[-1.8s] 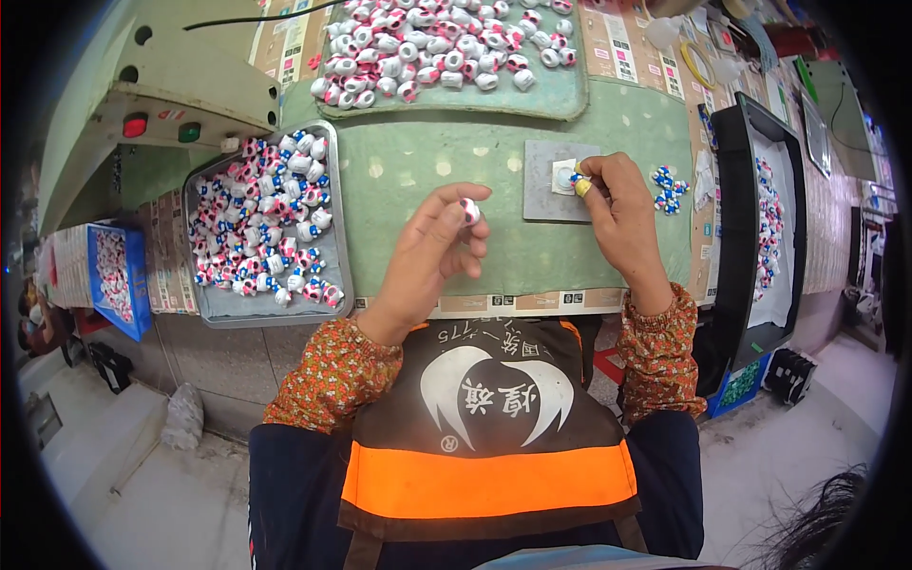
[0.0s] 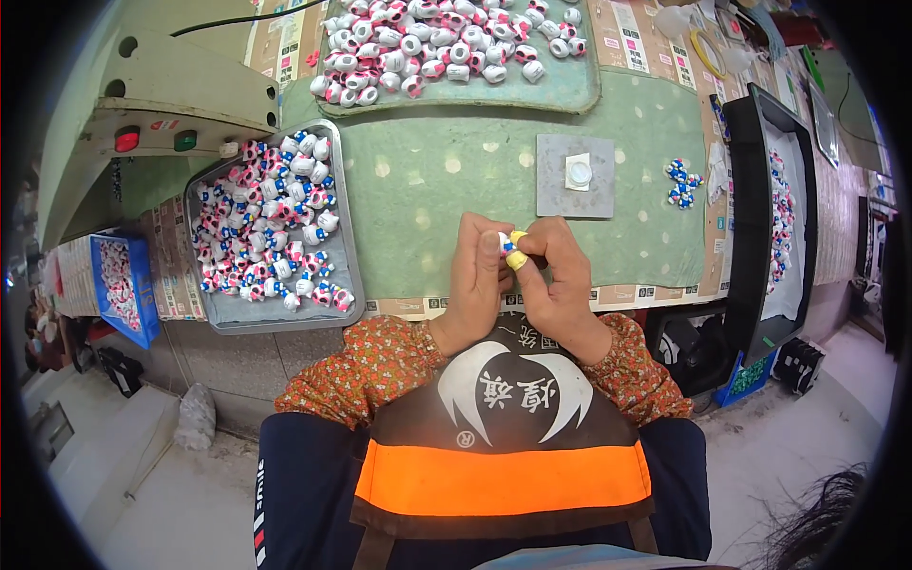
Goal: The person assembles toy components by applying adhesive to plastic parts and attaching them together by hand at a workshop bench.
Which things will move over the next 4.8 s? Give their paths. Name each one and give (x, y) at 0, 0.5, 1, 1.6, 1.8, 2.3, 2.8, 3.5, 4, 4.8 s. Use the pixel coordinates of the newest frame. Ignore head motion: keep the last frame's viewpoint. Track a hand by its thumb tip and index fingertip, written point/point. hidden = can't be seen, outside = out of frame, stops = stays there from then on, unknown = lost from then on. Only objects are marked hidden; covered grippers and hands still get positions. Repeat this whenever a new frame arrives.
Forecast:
white and pink toy head: (500, 244) (454, 219) hidden hidden hidden hidden hidden hidden hidden hidden
small blue toy body: (509, 247) (465, 227) hidden hidden hidden hidden hidden hidden hidden hidden
white and pink toy head: hidden hidden hidden hidden hidden (476, 109) (473, 214) (499, 222) (503, 234) (432, 210)
small blue toy body: hidden hidden hidden hidden (642, 191) (644, 185) (591, 172) (584, 175) (516, 236) (446, 217)
left hand: (486, 228)/(508, 237) (437, 202)/(463, 214) (251, 183)/(249, 179) (485, 69)/(474, 59) (502, 79)/(492, 63) (480, 121)/(489, 101) (457, 195)/(486, 210) (480, 207)/(514, 210) (486, 220)/(512, 224) (416, 195)/(441, 202)
right hand: (518, 255)/(521, 245) (558, 232)/(560, 216) (682, 178)/(679, 163) (663, 197)/(660, 178) (650, 201)/(649, 184) (653, 194)/(651, 177) (604, 179)/(605, 166) (600, 181)/(597, 169) (531, 245)/(528, 230) (587, 225)/(588, 212)

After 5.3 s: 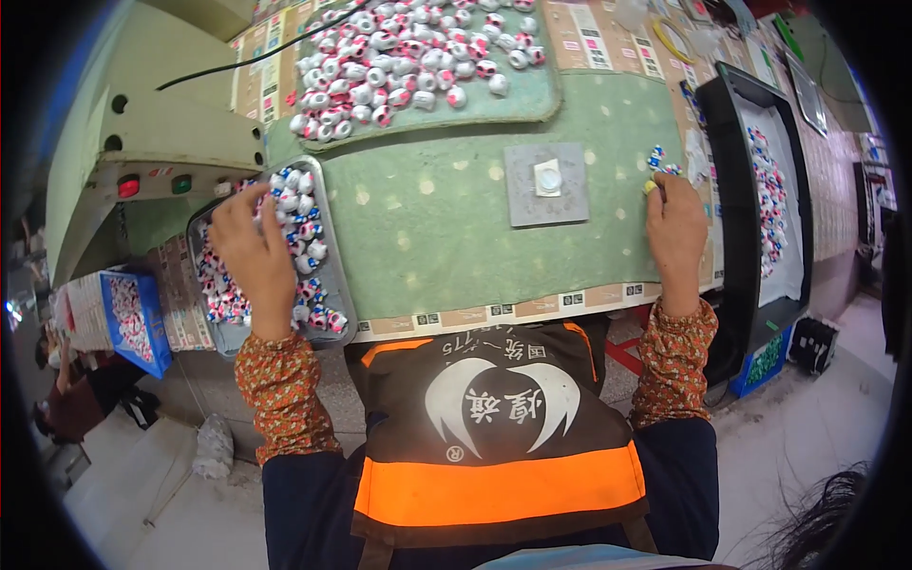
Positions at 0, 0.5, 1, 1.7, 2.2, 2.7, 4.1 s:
white and pink toy head: (456, 97) (456, 122) (455, 154) (480, 227) (482, 233) (480, 233) hidden
small blue toy body: hidden hidden (636, 195) (566, 182) (558, 177) (506, 234) hidden
left hand: (271, 198)/(266, 186) (453, 99)/(452, 84) (451, 133)/(472, 140) (465, 217)/(495, 214) (465, 219)/(500, 221) (459, 223)/(488, 220) (247, 213)/(246, 201)
right hand: (656, 187)/(659, 177) (641, 206)/(646, 190) (635, 201)/(643, 189) (578, 186)/(578, 173) (576, 179)/(570, 164) (520, 240)/(517, 223) (673, 199)/(673, 184)

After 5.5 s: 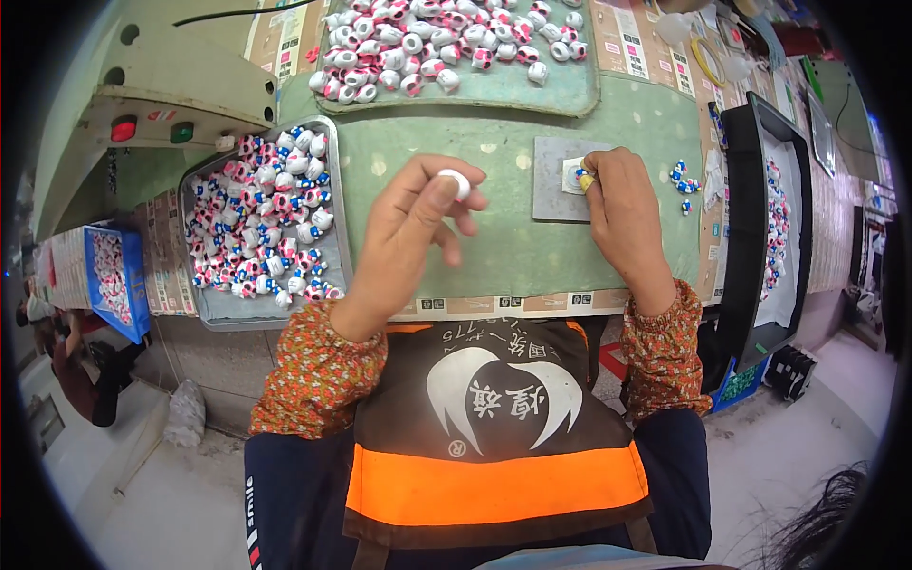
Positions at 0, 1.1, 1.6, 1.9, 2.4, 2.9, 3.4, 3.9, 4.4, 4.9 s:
white and pink toy head: (453, 185) (504, 221) (506, 230) (507, 239) (339, 171) hidden hidden hidden hidden hidden
small blue toy body: (580, 172) (521, 225) (516, 233) (515, 242) (353, 174) hidden hidden hidden hidden hidden
white and pink toy head: hidden hidden hidden hidden hidden hidden hidden (478, 65) (502, 216) (510, 220)
small blue toy body: hidden hidden hidden hidden hidden hidden (632, 191) (584, 176) (581, 178) (530, 226)
left hand: (447, 172)/(476, 171) (494, 213)/(505, 204) (494, 217)/(511, 225) (495, 228)/(507, 229) (320, 150)/(340, 154) (378, 92)/(373, 80) (484, 60)/(477, 43) (491, 72)/(501, 59) (489, 199)/(522, 199) (488, 203)/(518, 208)
right hand: (595, 183)/(591, 163) (534, 237)/(537, 218) (525, 242)/(529, 232) (519, 246)/(526, 243) (660, 200)/(662, 188) (679, 178)/(677, 159) (641, 201)/(644, 188) (600, 182)/(595, 167) (598, 186)/(595, 170) (542, 234)/(543, 219)

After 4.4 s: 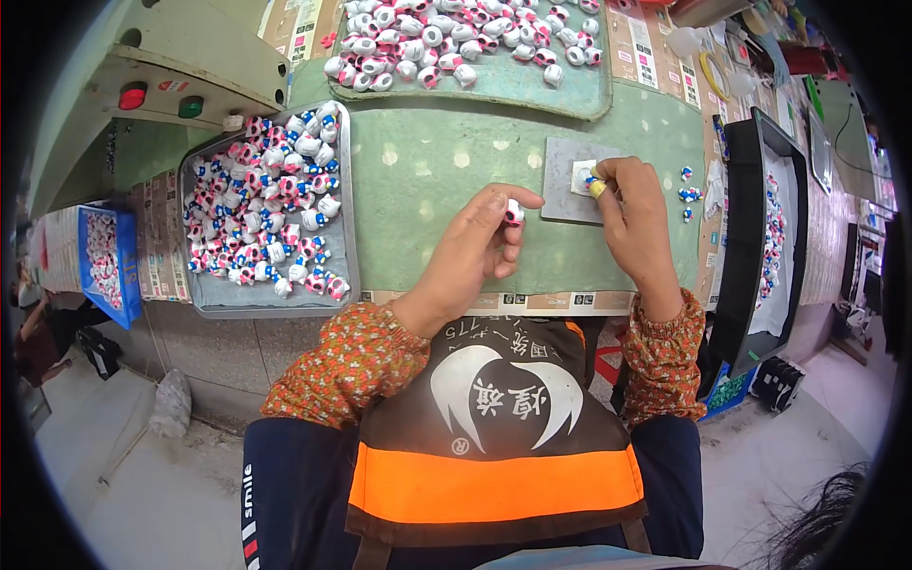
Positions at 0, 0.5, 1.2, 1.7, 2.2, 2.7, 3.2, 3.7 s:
small blue toy body: (590, 181) (539, 224) (522, 230) hidden hidden hidden hidden hidden
white and pink toy head: (465, 76) (465, 76) (465, 76) (465, 76) (465, 77) (487, 83) (483, 198) (507, 211)
small blue toy body: hidden hidden hidden hidden (672, 197) (603, 191) (588, 177) (552, 216)
left hand: (502, 195)/(533, 197) (500, 200)/(527, 206) (503, 210)/(523, 222) (275, 128)/(276, 121) (465, 66)/(453, 56) (489, 85)/(503, 73) (491, 196)/(510, 188) (490, 191)/(526, 199)
right hand: (606, 189)/(603, 174) (551, 232)/(552, 218) (533, 240)/(540, 229) (682, 202)/(686, 187) (675, 206)/(682, 190) (614, 201)/(614, 183) (605, 186)/(600, 170) (565, 225)/(565, 208)

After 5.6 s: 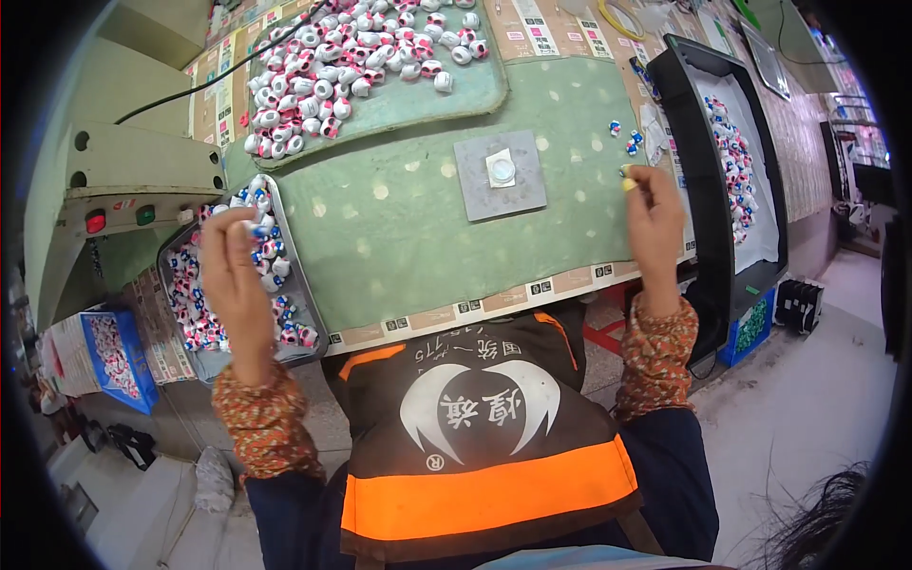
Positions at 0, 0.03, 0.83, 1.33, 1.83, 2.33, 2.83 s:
white and pink toy head: (443, 83) (443, 83) (422, 97) (404, 111) (394, 228) (419, 226) (435, 235)
small blue toy body: (624, 171) (624, 171) (618, 184) (545, 181) (501, 169) (495, 181) (452, 237)
left hand: (249, 223)/(263, 215) (223, 224)/(232, 214) (441, 85)/(438, 69) (423, 102)/(436, 99) (388, 224)/(417, 214) (398, 214)/(436, 208) (417, 229)/(442, 221)
right hand: (623, 188)/(620, 173) (641, 183)/(640, 168) (626, 192)/(627, 177) (556, 189)/(553, 172) (522, 172)/(514, 157) (516, 185)/(513, 171) (469, 244)/(466, 227)

